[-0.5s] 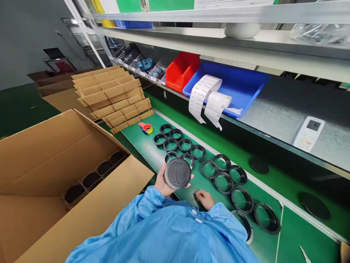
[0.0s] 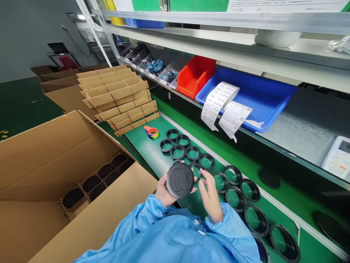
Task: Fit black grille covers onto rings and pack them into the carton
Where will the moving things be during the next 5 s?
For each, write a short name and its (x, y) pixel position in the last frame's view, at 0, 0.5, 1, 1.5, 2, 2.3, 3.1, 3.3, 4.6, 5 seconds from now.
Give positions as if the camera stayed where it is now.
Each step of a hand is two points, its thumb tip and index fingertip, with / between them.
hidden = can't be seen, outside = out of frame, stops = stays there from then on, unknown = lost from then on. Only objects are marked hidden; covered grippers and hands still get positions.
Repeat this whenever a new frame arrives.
black grille cover: (180, 180) (164, 161) (177, 167) (181, 174) (180, 177) stops
right hand: (201, 184)/(201, 171) (150, 191)/(153, 160) (175, 174)/(188, 151) (189, 173)/(183, 164) (196, 172)/(184, 168) (200, 172)/(186, 169) (199, 173)/(185, 171) (198, 172)/(185, 170) (202, 173)/(188, 171) (202, 174)/(188, 172)

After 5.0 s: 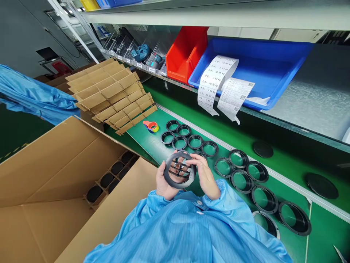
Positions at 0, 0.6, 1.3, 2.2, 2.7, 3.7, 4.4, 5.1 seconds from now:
black grille cover: (179, 170) (178, 171) (195, 158) (202, 170) stops
black grille cover: (262, 149) (262, 149) (262, 149) (262, 149) (258, 124) (220, 172) (234, 211) (180, 177)
left hand: (166, 160)/(176, 150) (171, 160)/(177, 161) (179, 162)/(181, 163) (177, 171)/(179, 169) (174, 168)/(172, 166) (177, 163)/(192, 156) (172, 168)/(191, 158) (173, 167)/(187, 170)
right hand: (200, 164)/(186, 164) (177, 187)/(176, 168) (189, 168)/(196, 149) (207, 157)/(211, 148) (249, 133)/(250, 137) (201, 167)/(192, 165) (217, 172)/(198, 171) (176, 193)/(177, 172)

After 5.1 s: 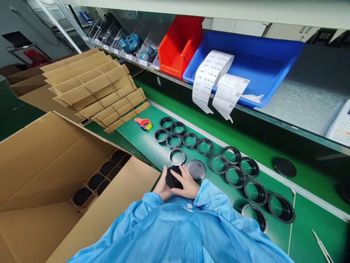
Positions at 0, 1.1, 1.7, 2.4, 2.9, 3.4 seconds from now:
black grille cover: (196, 169) (196, 169) (191, 175) (134, 180) (102, 184) (121, 187)
black grille cover: (175, 178) (172, 162) (120, 189) (93, 204) (81, 210) (86, 209)
black plastic ring: (196, 172) (196, 172) (192, 176) (136, 181) (104, 183) (122, 188)
black plastic ring: (177, 156) (175, 165) (124, 189) (96, 204) (85, 210) (88, 210)
left hand: (167, 165)/(181, 168) (168, 164)/(164, 166) (115, 193)/(112, 202) unknown
right hand: (171, 193)/(171, 171) (173, 167)/(177, 155) (189, 180)/(189, 163) unknown

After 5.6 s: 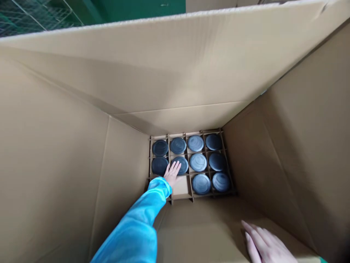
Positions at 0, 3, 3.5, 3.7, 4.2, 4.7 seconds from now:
left hand: (181, 173)/(180, 161) outside unknown

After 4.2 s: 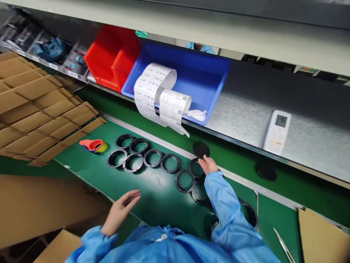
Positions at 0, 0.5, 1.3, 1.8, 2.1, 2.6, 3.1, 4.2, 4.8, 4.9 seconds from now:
black grille cover: (201, 150) (150, 188) (142, 210) (144, 211) (147, 206) (164, 200) (172, 190) (176, 191) stops
black grille cover: (266, 171) (266, 171) (266, 171) (266, 171) (266, 171) (266, 171) (266, 171) hidden (154, 184) (151, 187)
black plastic ring: (185, 181) (185, 181) (185, 181) (185, 181) (185, 181) (185, 181) (173, 192) (176, 192) stops
left hand: (141, 199)/(141, 193) (132, 176)/(151, 172) (121, 196)/(145, 186) (124, 195)/(151, 189) (130, 189)/(153, 194) (157, 187)/(168, 191) (151, 193)/(155, 197) (158, 184)/(154, 185) (145, 178)/(157, 173) (138, 179)/(154, 176)
right hand: (203, 155)/(207, 161) (154, 195)/(160, 190) (144, 209)/(142, 202) (167, 202)/(151, 200) (161, 208)/(152, 197) (158, 215)/(168, 181) (162, 202)/(172, 177) (254, 157)/(250, 159) (162, 191)/(157, 209) (169, 189)/(165, 193)

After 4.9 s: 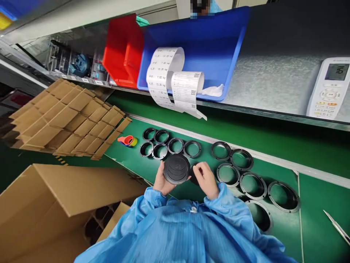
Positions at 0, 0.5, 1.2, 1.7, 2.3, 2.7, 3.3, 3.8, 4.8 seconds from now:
black grille cover: (177, 169) (175, 188) (174, 183) (175, 178) (181, 178) (184, 179) (181, 181) (173, 179) (193, 150)
left hand: (163, 162)/(177, 158) (161, 178)/(178, 173) (160, 171)/(180, 174) (165, 166)/(180, 169) (169, 164)/(185, 165) (173, 170)/(184, 161) (168, 171)/(183, 167) (165, 171)/(177, 172) (166, 171)/(170, 172)
right hand: (192, 168)/(189, 172) (179, 181)/(172, 181) (195, 176)/(181, 173) (196, 171)/(180, 169) (200, 168)/(184, 168) (201, 169)/(186, 170) (198, 172)/(184, 174) (175, 195)/(173, 180) (185, 159)/(190, 141)

